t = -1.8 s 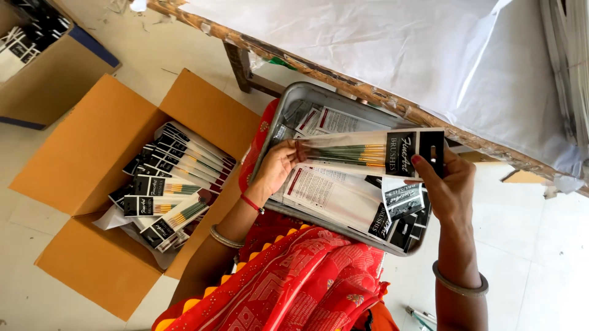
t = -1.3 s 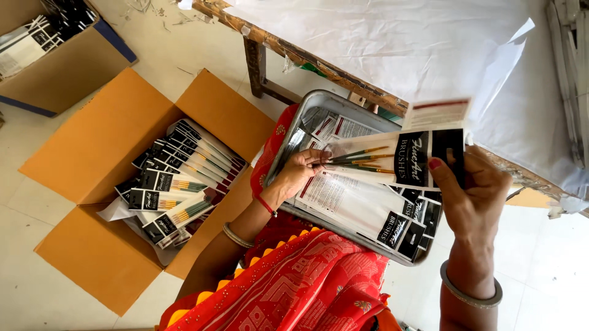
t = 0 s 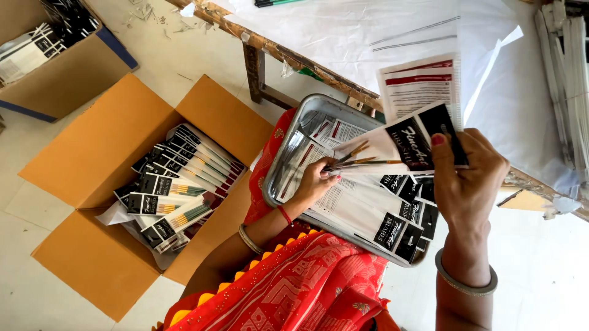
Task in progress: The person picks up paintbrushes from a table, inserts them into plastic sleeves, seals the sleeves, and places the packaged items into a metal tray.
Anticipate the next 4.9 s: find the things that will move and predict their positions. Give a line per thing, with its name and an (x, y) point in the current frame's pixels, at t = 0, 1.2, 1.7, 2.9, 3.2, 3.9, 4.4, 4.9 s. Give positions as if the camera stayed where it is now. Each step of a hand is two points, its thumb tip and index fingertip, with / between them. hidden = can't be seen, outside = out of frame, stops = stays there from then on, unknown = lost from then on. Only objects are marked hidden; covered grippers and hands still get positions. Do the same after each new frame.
bunch of green paintbrushes: (344, 163) (365, 160) (366, 153) (373, 157) (367, 161) (262, 149) (385, 179) (388, 191)
plastic brush sleeve with black header: (396, 147) (426, 149) (413, 148) (441, 153) (471, 158) (392, 202) (371, 209) (381, 204)
small stack of empty plastic sleeves: (423, 101) (516, 95) (494, 100) (511, 101) (550, 104) (462, 164) (430, 185) (450, 178)
left hand: (339, 175)/(340, 167) (352, 174)/(355, 166) (350, 169)/(356, 159) (352, 172)/(361, 165) (344, 170)/(345, 168) (261, 165)/(268, 166) (372, 193)/(373, 196) (371, 198)/(371, 196)
right hand: (434, 136)/(431, 155) (512, 135)/(503, 148) (501, 142)/(496, 146) (492, 155)/(505, 140) (547, 163)/(571, 147) (447, 211)/(438, 199) (415, 220)/(412, 212) (413, 225)/(413, 205)

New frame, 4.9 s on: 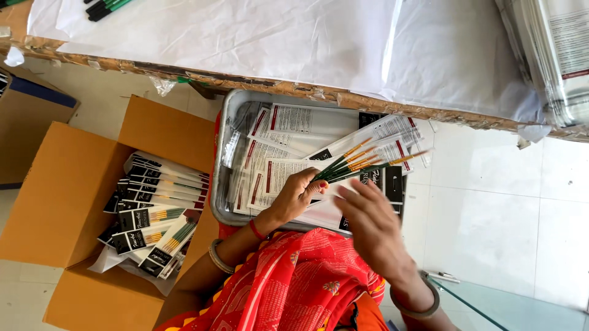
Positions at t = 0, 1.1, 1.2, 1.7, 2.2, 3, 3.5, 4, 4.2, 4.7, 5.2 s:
bunch of green paintbrushes: (339, 166) (498, 35) (496, 85) (324, 161) (362, 143) (466, 208) (381, 178) (359, 159) (370, 164) (380, 170) (370, 184)
plastic brush sleeve with black header: (333, 184) (333, 184) (333, 184) (323, 189) (313, 169) (306, 181) (272, 168) hidden hidden hidden hidden
small stack of empty plastic sleeves: (368, 147) (368, 147) (368, 147) (368, 147) (385, 145) (416, 190) (313, 180) (288, 172) (282, 179) (306, 212) (299, 219)
left hand: (323, 181)/(324, 178) (324, 192)/(311, 159) (324, 194)/(312, 162) (306, 179)/(301, 162) (251, 123)/(256, 125) (313, 175)/(330, 143) (285, 165)/(287, 158) (291, 171)/(296, 155) (304, 172)/(304, 160) (318, 194)/(322, 177) (310, 196)/(296, 165)
right hand: (361, 205)/(349, 187) (491, 21)/(474, 40) (438, 74)/(438, 87) (316, 178)/(315, 171) (334, 170)/(338, 170) (431, 191)/(427, 206) (345, 174)/(346, 186) (325, 160)/(326, 169) (328, 171)/(342, 153) (339, 176)/(344, 161) (333, 188)/(331, 172)

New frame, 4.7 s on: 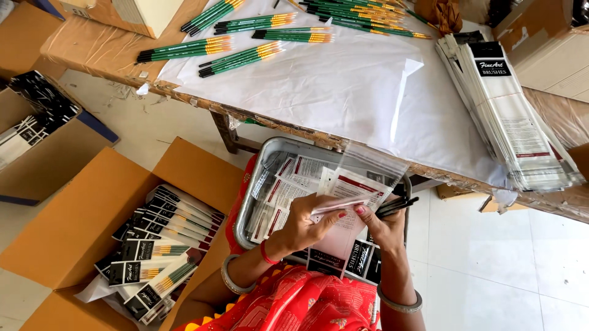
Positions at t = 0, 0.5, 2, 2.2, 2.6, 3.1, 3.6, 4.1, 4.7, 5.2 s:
bunch of green paintbrushes: (390, 208) (382, 217) (392, 202) (393, 207) (398, 193) (402, 184) (446, 165) hidden hidden hidden
plastic brush sleeve with black header: hidden hidden (345, 207) (346, 205) (325, 221) (330, 219) (342, 225) (362, 175) (347, 213) (338, 221)
small stack of empty plastic sleeves: (342, 211) (342, 210) (353, 189) (356, 187) (351, 187) (351, 180) (364, 173) (361, 140) (332, 171) (336, 168)
left hand: (342, 214)/(346, 203) (337, 213)/(330, 187) (339, 204)/(309, 167) (348, 214)/(350, 190) (343, 214)/(344, 192) (329, 205)/(334, 196) (347, 203)/(350, 190) (360, 178)/(349, 168) (331, 182)/(338, 159) (343, 177)/(354, 172)
right hand: (356, 209)/(360, 198) (351, 217)/(350, 205) (358, 195)/(360, 183) (361, 200)/(360, 190) (370, 180)/(371, 185) (371, 176)/(368, 176) (422, 151)/(413, 165) (402, 183)/(405, 162) (344, 220)/(341, 214) (363, 211)/(361, 209)

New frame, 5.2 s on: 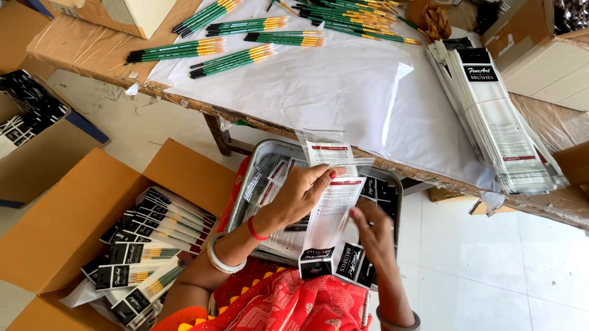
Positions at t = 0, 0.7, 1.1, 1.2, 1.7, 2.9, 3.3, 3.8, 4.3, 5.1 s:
bunch of green paintbrushes: (232, 61) (232, 61) (232, 61) (232, 61) (232, 61) (232, 61) (232, 61) (232, 61) (232, 61) (237, 75)
plastic brush sleeve with black header: (329, 219) (337, 219) (334, 225) (334, 223) (331, 234) (361, 223) stops
plastic brush sleeve with black header: hidden hidden hidden hidden hidden (301, 174) (312, 200) (291, 208) (281, 201) (291, 206)
small stack of empty plastic sleeves: (327, 165) (340, 177) (337, 183) (337, 180) (333, 186) (302, 170) (313, 187) (280, 182) (260, 175) (263, 182)
left hand: (334, 175)/(346, 170) (343, 214)/(356, 194) (335, 206)/(354, 191) (336, 206)/(353, 191) (321, 215)/(334, 208) (307, 188)/(303, 159) (314, 192)/(313, 167) (285, 202)/(282, 184) (271, 200)/(269, 190) (270, 211)/(273, 205)
right hand: (355, 209)/(353, 207) (388, 186)/(384, 181) (407, 214)/(405, 199) (377, 212)/(378, 201) (376, 215)/(373, 214) (322, 225)/(329, 181) (337, 173)/(330, 169) (295, 166)/(299, 174) (277, 157)/(291, 173) (245, 86)/(239, 67)

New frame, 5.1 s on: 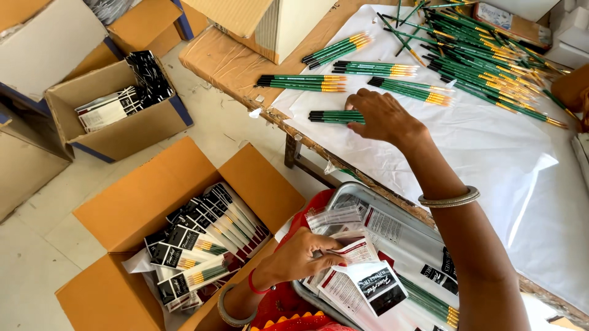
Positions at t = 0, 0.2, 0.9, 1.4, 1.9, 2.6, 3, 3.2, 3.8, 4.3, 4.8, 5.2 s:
bunch of green paintbrushes: (350, 117) (353, 128) outside (448, 252) hidden hidden hidden hidden hidden hidden hidden (377, 273)
plastic brush sleeve with black header: (366, 269) (369, 269) (386, 235) (403, 240) (401, 283) (394, 299) (394, 310) (402, 312) (387, 313) (391, 311) (403, 297) (387, 282)
small stack of empty plastic sleeves: (342, 232) (344, 229) (420, 220) (439, 245) (435, 256) (431, 266) (441, 281) (440, 292) (412, 276) (417, 278) (406, 255) (415, 252)
left hand: (343, 266)/(345, 259) (345, 263)/(348, 256) (398, 247)/(423, 235) (439, 267)/(428, 254) (428, 278)/(435, 239) (430, 288)/(443, 280) (442, 315)/(448, 307) (427, 318)/(449, 307) (412, 311)/(422, 301) (409, 306)/(413, 300) (407, 271)/(424, 243) (410, 264)/(421, 246)
right hand: (350, 127)/(351, 107) (347, 135)/(348, 121) (553, 265)/(502, 273) outside/(545, 247) (395, 301)/(396, 290) (491, 324)/(497, 316) (453, 315)/(466, 300) (530, 330)/(534, 324) (453, 324)/(454, 323) (455, 324)/(456, 322) (426, 315)/(426, 303) (451, 272)/(435, 255)

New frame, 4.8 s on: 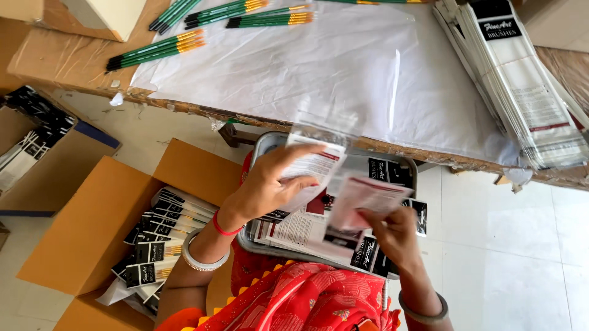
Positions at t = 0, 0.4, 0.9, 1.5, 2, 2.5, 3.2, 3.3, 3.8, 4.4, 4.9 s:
bunch of green paintbrushes: (271, 17) (271, 17) (271, 17) (272, 27) outside (435, 125) hidden hidden hidden hidden hidden
plastic brush sleeve with black header: (361, 211) (344, 205) (344, 205) (344, 205) (344, 205) (344, 205) (344, 205) hidden hidden hidden hidden
plastic brush sleeve with black header: (304, 175) (315, 169) (313, 157) (287, 117) (288, 118) (338, 162) (356, 176) (353, 181) (338, 214) (336, 216) (329, 212)
small stack of empty plastic sleeves: (308, 167) (318, 162) (309, 150) (283, 110) (285, 112) hidden hidden hidden (319, 181) (319, 175) (326, 169)
left hand: (317, 182)/(316, 149) (317, 175)/(317, 153) (295, 148)/(302, 130) (274, 105)/(273, 99) (272, 99)/(274, 91) (333, 164)/(347, 136) (346, 178)/(332, 168) (347, 180)/(343, 156) (335, 174)/(341, 170) (345, 198)/(355, 187) (337, 193)/(347, 173)
right hand: (367, 215)/(365, 206) (349, 165)/(339, 157) (308, 62)/(300, 66) (274, 40)/(278, 19) (311, 11)/(318, 22) (418, 105)/(398, 135) (344, 193)/(354, 163) (342, 202)/(346, 192) (357, 203)/(356, 202) (355, 178)/(355, 169) (359, 190)/(367, 172)

